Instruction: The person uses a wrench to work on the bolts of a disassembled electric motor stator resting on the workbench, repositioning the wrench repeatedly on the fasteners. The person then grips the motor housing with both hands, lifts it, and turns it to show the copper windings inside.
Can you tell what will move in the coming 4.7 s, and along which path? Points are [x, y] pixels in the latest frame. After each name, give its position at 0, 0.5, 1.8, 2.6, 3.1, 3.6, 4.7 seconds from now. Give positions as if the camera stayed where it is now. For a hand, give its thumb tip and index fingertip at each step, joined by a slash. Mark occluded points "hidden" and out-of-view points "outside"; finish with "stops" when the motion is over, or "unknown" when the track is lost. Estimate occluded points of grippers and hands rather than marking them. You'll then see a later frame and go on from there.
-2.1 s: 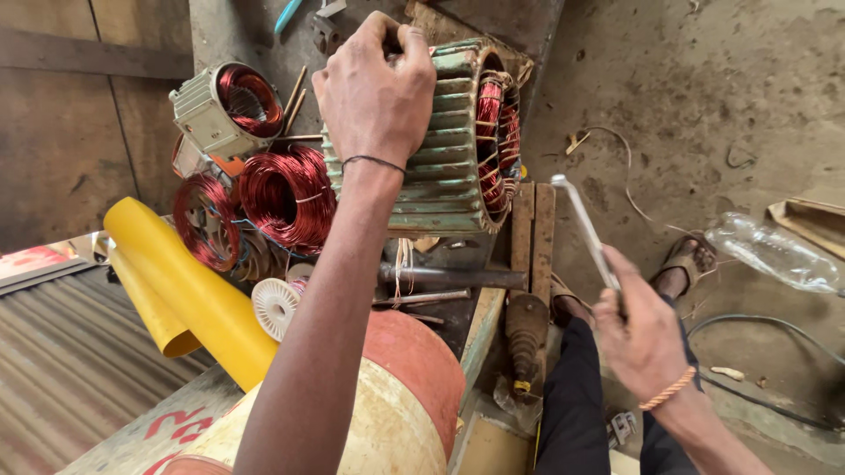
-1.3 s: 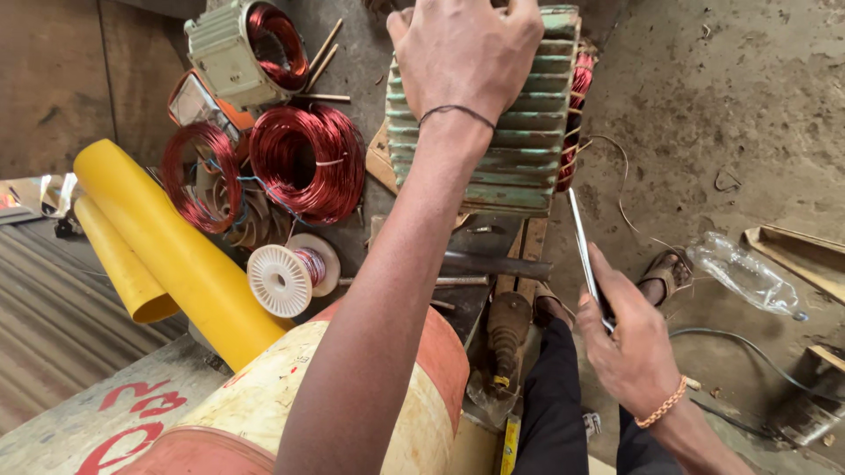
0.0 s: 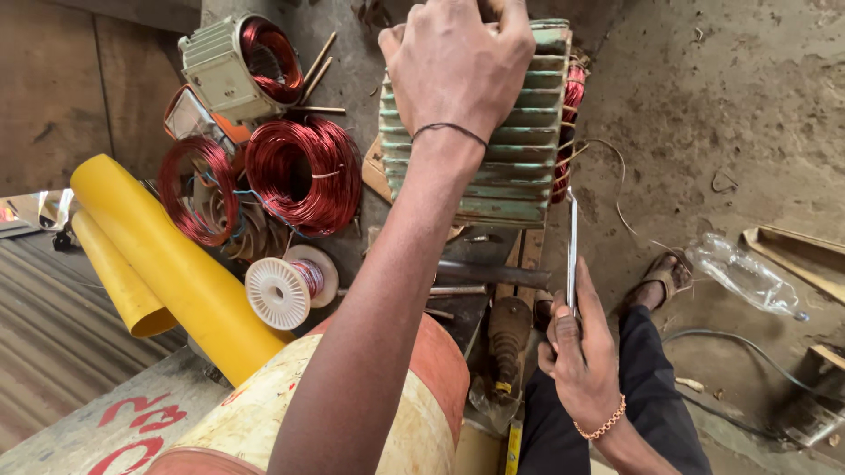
silver ring wrench: [572, 256] [573, 255] [600, 247] [572, 262] [569, 252] [544, 243] [527, 261]
right hand: [562, 310]/[578, 264] [563, 310]/[577, 264] [606, 284]/[602, 246] [566, 308]/[583, 239] [564, 270]/[546, 281] [560, 252]/[535, 278] [547, 271]/[539, 273]

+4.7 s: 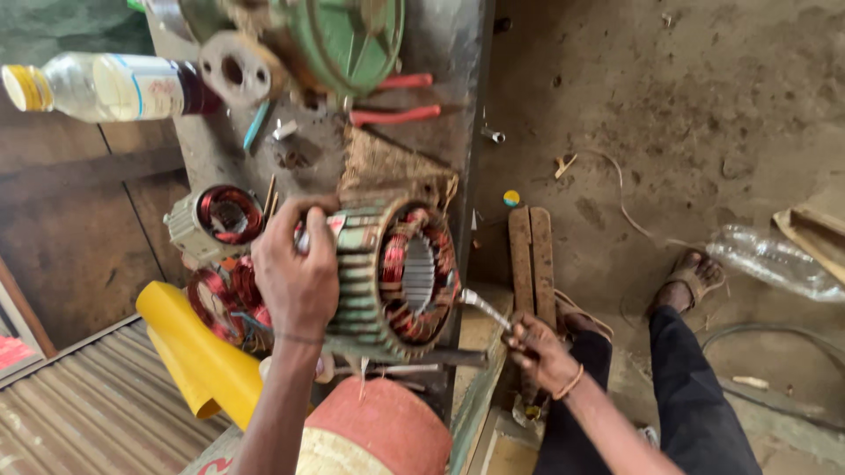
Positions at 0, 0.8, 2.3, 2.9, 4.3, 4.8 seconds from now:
silver ring wrench: [496, 315] [487, 288] [513, 227] [480, 347] [519, 374] [509, 370]
left hand: [316, 211]/[327, 206] [324, 218]/[330, 209] [499, 315]/[492, 298] [487, 323]/[499, 296] [489, 315]/[498, 290] [485, 321]/[498, 296]
right hand: [515, 325]/[511, 325] [505, 233]/[502, 238] [530, 176]/[518, 201] [489, 384]/[475, 351] [514, 415]/[512, 386] [505, 412]/[498, 393]

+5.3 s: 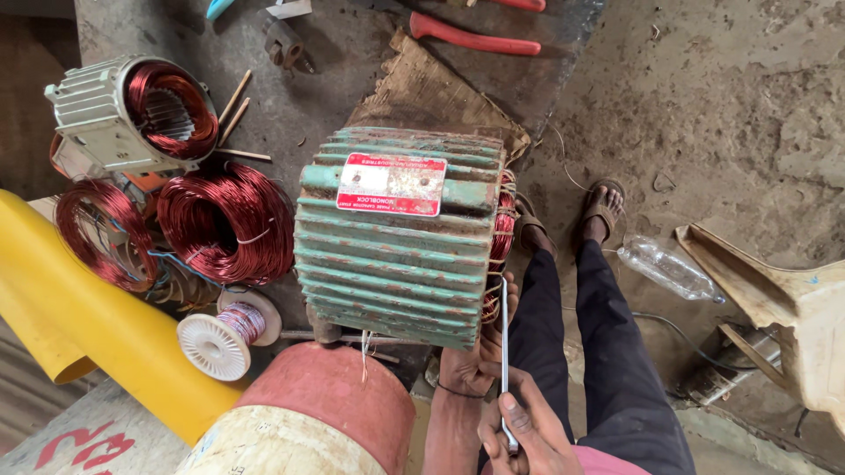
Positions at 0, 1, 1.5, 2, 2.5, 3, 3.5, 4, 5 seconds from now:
silver ring wrench: [504, 356] [500, 353] [498, 354] [496, 362] [504, 354] [532, 200] [501, 354] [499, 334] [535, 200]
left hand: [479, 292]/[492, 268] [474, 292]/[493, 267] [475, 288]/[490, 261] [478, 302]/[488, 272] [468, 303]/[480, 279] [473, 340]/[472, 328] [483, 319]/[505, 294] [500, 303]/[508, 287] [490, 308]/[496, 281]
right hand: [508, 392]/[489, 375] [506, 390]/[483, 402] [498, 390]/[481, 405] [499, 397]/[479, 409] [516, 398]/[502, 395] [559, 136]/[549, 142] [504, 451]/[494, 443] [497, 373]/[494, 359] [566, 134]/[568, 118]

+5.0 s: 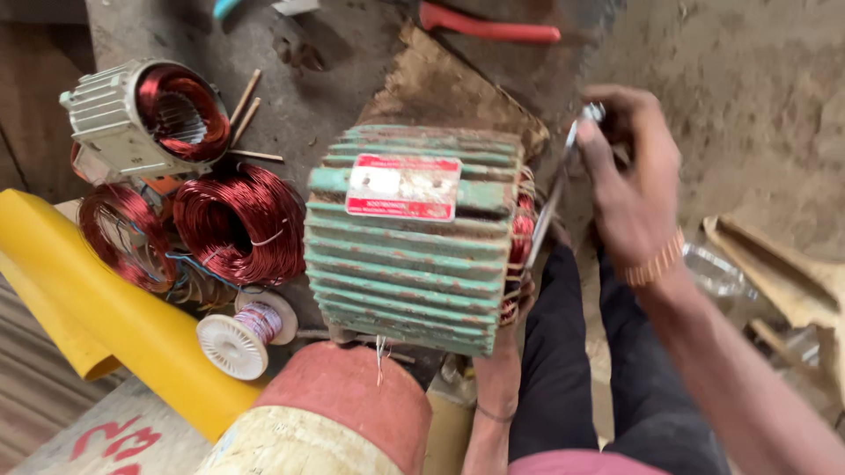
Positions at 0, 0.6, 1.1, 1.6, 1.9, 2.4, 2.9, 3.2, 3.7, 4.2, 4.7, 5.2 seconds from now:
silver ring wrench: [554, 195] [507, 362] [508, 366] [508, 361] [507, 364] [508, 361] [525, 353] [520, 333] [513, 307] [508, 297] [546, 208] [629, 301]
left hand: [507, 306]/[513, 279] [499, 321]/[520, 298] [499, 316]/[524, 304] [500, 324]/[524, 303] [502, 333]/[525, 304] [498, 323]/[526, 308] [534, 337]/[535, 310] [530, 334]/[518, 297] [534, 324]/[509, 288] [538, 312]/[505, 281] [522, 313]/[516, 284] [547, 309]/[553, 285]
right hand: [588, 125]/[590, 108] [512, 454]/[530, 438] [543, 287]/[528, 265] [522, 277]/[511, 261] [523, 273]/[510, 266] [528, 270]/[511, 261] [522, 273]/[512, 265] [526, 272]/[515, 264] [541, 359]/[530, 330] [520, 353]/[510, 343] [579, 150]/[575, 126] [688, 261]/[694, 250]

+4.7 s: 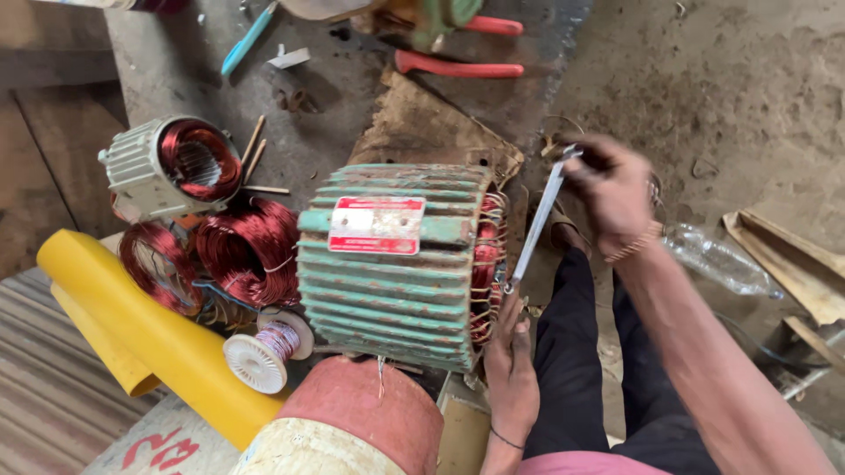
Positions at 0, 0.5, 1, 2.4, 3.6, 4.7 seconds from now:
silver ring wrench: [539, 220] [628, 306] [635, 388] [511, 354] [504, 346] [519, 361]
left hand: [521, 322]/[517, 293] [540, 319]/[548, 295] [611, 377]/[604, 369] [436, 229]/[435, 171] [429, 223]/[433, 171] [427, 229]/[432, 175]
right hand: [566, 164]/[561, 141] [683, 266]/[688, 254] [681, 332]/[689, 345] [513, 290]/[511, 310] [515, 289]/[502, 309] [529, 414]/[512, 410]

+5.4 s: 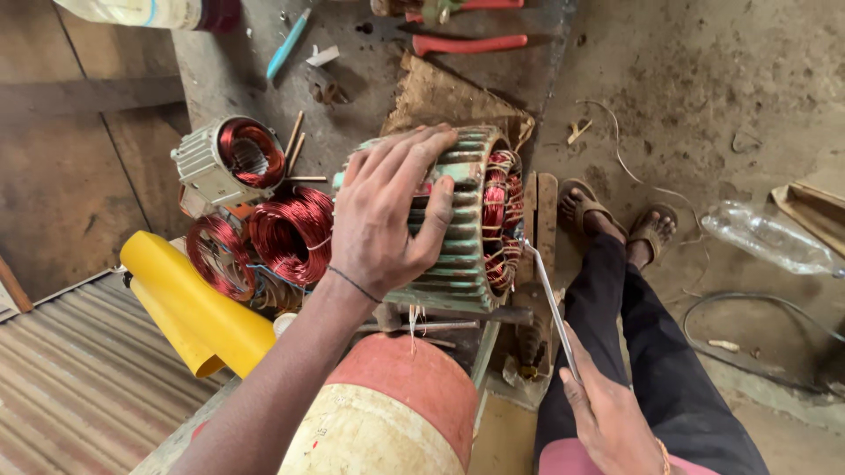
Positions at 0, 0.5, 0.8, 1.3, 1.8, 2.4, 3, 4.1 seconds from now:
silver ring wrench: [556, 317] [554, 322] [550, 317] [542, 306] [557, 305] [550, 321] [546, 321] [551, 303]
right hand: [567, 375]/[571, 325] [555, 382]/[562, 328] [548, 383]/[555, 325] [548, 339]/[536, 348] [563, 278]/[549, 292] [553, 273]/[545, 289] [547, 273]/[543, 288] [563, 328]/[559, 336]

